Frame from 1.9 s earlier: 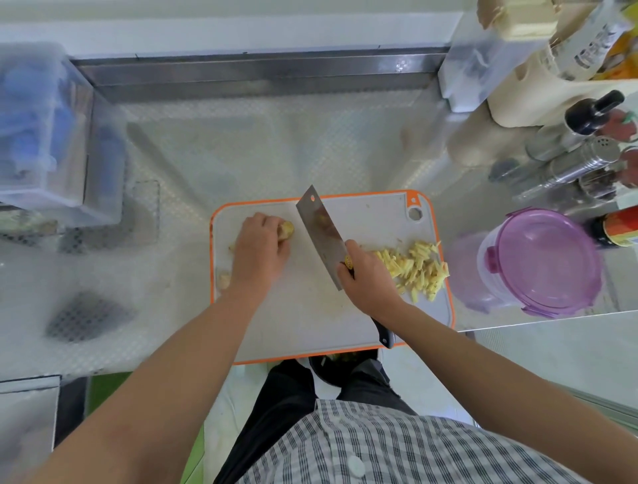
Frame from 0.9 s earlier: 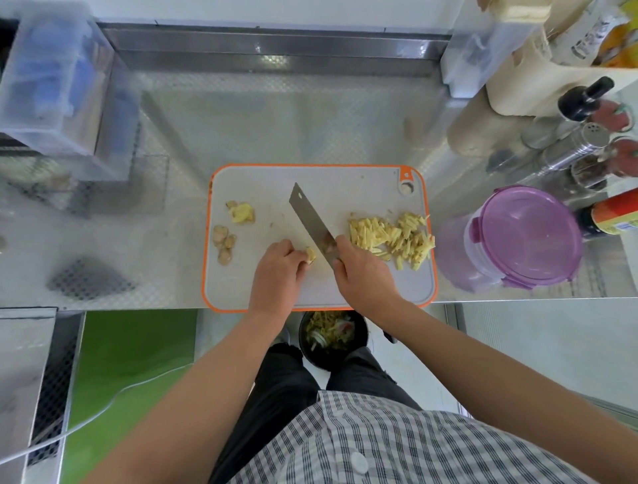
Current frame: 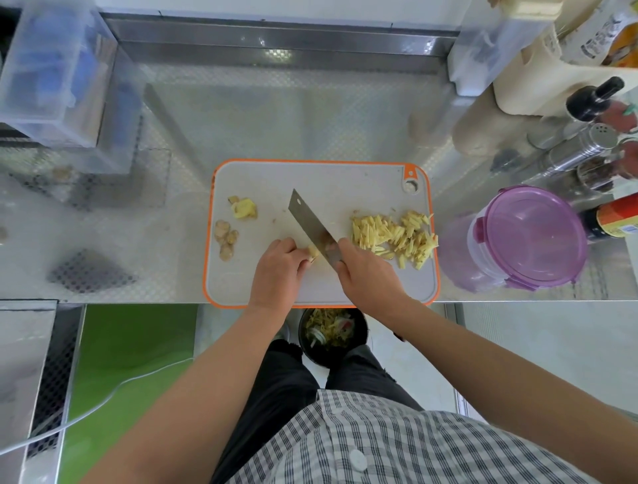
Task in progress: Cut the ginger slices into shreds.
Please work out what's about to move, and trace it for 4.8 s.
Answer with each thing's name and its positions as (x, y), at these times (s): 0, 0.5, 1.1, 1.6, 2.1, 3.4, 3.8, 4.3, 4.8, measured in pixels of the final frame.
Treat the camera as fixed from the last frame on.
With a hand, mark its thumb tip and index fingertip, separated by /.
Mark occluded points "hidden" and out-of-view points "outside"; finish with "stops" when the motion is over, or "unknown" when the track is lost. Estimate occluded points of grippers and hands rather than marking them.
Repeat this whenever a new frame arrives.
steel cleaver with black handle: (314, 229) (307, 232) (309, 233) (305, 234) (309, 236) (298, 232) (305, 225) (302, 238) (304, 228)
left hand: (301, 269)/(306, 263) (302, 266)/(305, 260) (302, 269)/(304, 265) (302, 269)/(305, 264) (302, 269)/(305, 265) (306, 253)/(309, 252) (307, 258)/(296, 256) stops
right hand: (342, 261)/(344, 260) (336, 263)/(335, 259) (337, 264)/(338, 261) (337, 264)/(334, 260) (339, 265)/(337, 260) (331, 264)/(327, 256) (332, 255)/(335, 256) (332, 266)/(330, 260) (333, 260)/(335, 260)

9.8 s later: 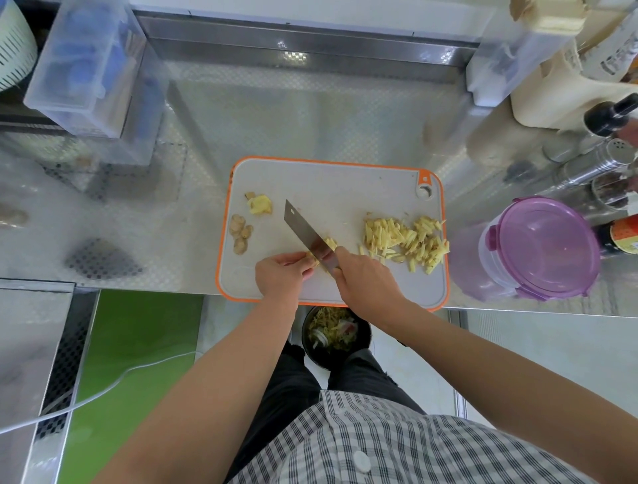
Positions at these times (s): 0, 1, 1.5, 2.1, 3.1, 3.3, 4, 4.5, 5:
steel cleaver with black handle: (311, 237) (302, 236) (309, 233) (310, 243) (327, 225) (318, 236) (308, 241) (298, 231) (306, 243)
stack of ginger slices: (319, 253) (323, 247) (320, 250) (323, 252) (322, 256) (320, 255) (333, 249) stops
left hand: (314, 261)/(308, 257) (311, 260)/(306, 258) (311, 261)/(311, 264) (314, 261)/(311, 264) (308, 249)/(311, 260) (303, 257)/(304, 260) (306, 255)/(303, 263) (305, 259)/(305, 263) (291, 261)/(293, 256)
right hand: (340, 266)/(341, 262) (337, 268)/(332, 264) (335, 263)/(337, 264) (340, 273)/(338, 271) (346, 258)/(355, 263) (340, 266)/(348, 269) (333, 271)/(336, 275) (320, 262)/(323, 265) (323, 270)/(330, 273)

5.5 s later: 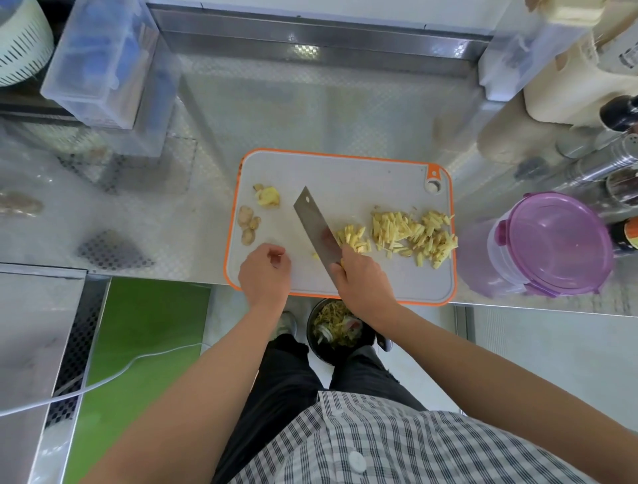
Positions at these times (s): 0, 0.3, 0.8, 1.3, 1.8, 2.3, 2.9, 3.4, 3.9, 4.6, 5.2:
steel cleaver with black handle: (319, 233) (318, 234) (309, 226) (310, 236) (312, 229) (329, 222) (335, 198) (334, 201) (332, 206) (333, 205) (345, 223)
stack of ginger slices: (352, 239) (349, 238) (349, 238) (349, 238) (349, 238) (369, 223) (375, 217) stops
stack of ginger slices: (268, 196) (268, 196) (268, 196) (268, 196) (268, 196) (268, 196) (273, 194) (272, 199) (276, 205) (276, 201) (315, 230)
left hand: (283, 255)/(284, 250) (309, 255)/(306, 256) (308, 253)/(311, 253) (306, 253)/(310, 254) (296, 249)/(298, 249) (289, 224)/(283, 214) (268, 205)/(266, 192) (273, 204)/(272, 196) (280, 211)/(279, 204) (279, 204)/(276, 202) (322, 242)/(310, 213)
right hand: (337, 262)/(344, 265) (342, 261)/(348, 263) (331, 256)/(335, 256) (336, 262)/(340, 264) (330, 259)/(338, 263) (350, 249)/(357, 253) (352, 222)/(357, 227) (352, 225)/(359, 231) (349, 230)/(358, 238) (350, 229)/(359, 235) (364, 247)/(373, 252)

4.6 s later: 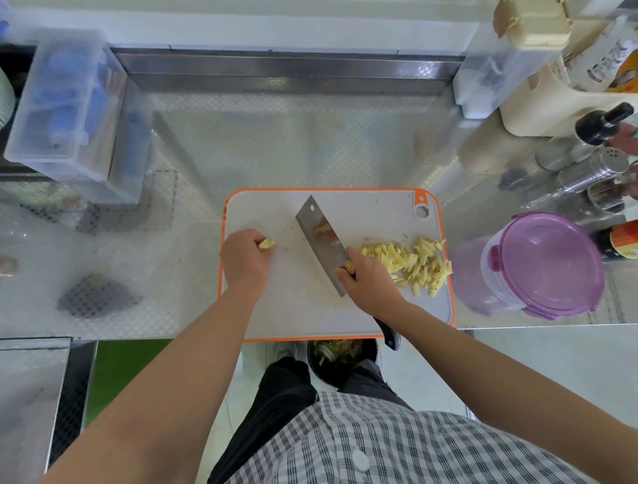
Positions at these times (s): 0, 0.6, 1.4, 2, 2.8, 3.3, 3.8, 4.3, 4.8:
steel cleaver with black handle: (324, 245) (338, 263) (337, 268) (338, 267) (342, 268) (343, 268) (341, 267) (339, 273) (339, 275)
stack of ginger slices: (265, 245) (307, 271) (309, 272) (309, 271) (309, 266) (310, 267) (313, 269) (318, 280) (320, 284)
left hand: (269, 246)/(265, 244) (316, 281)/(301, 253) (309, 284)/(306, 276) (314, 276)/(308, 265) (301, 259)/(302, 261) (313, 262)/(299, 251) (310, 275)/(305, 263) (317, 291)/(310, 282) (320, 296)/(311, 284)
right hand: (343, 267)/(353, 273) (359, 286)/(369, 290) (360, 294)/(368, 300) (360, 291)/(372, 299) (365, 293)/(374, 297) (365, 292)/(376, 297) (365, 294)/(373, 298) (364, 299)/(370, 303) (364, 302)/(370, 304)

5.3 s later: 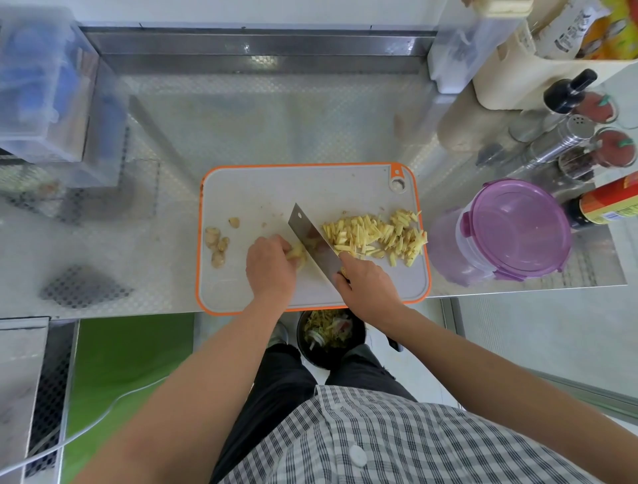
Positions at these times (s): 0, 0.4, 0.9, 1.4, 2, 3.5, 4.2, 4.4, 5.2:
steel cleaver with black handle: (316, 245) (317, 244) (324, 243) (325, 243) (324, 247) (309, 242) (303, 238) (307, 237) (296, 239)
stack of ginger slices: (296, 254) (296, 250) (306, 259) (306, 261) (309, 264) (305, 263) stops
left hand: (296, 257)/(288, 248) (303, 252)/(289, 253) (308, 265)/(299, 265) (308, 267)/(299, 253) (307, 280)/(301, 256) (298, 284)/(301, 280) (300, 280)/(301, 280) (294, 285)/(299, 281) (296, 286)/(302, 282)
right hand: (341, 271)/(348, 276) (342, 268)/(350, 274) (346, 268)/(357, 274) (347, 271)/(354, 275) (347, 276)/(352, 278) (336, 272)/(335, 259) (328, 268)/(326, 258) (329, 268)/(329, 253) (325, 270)/(325, 267)

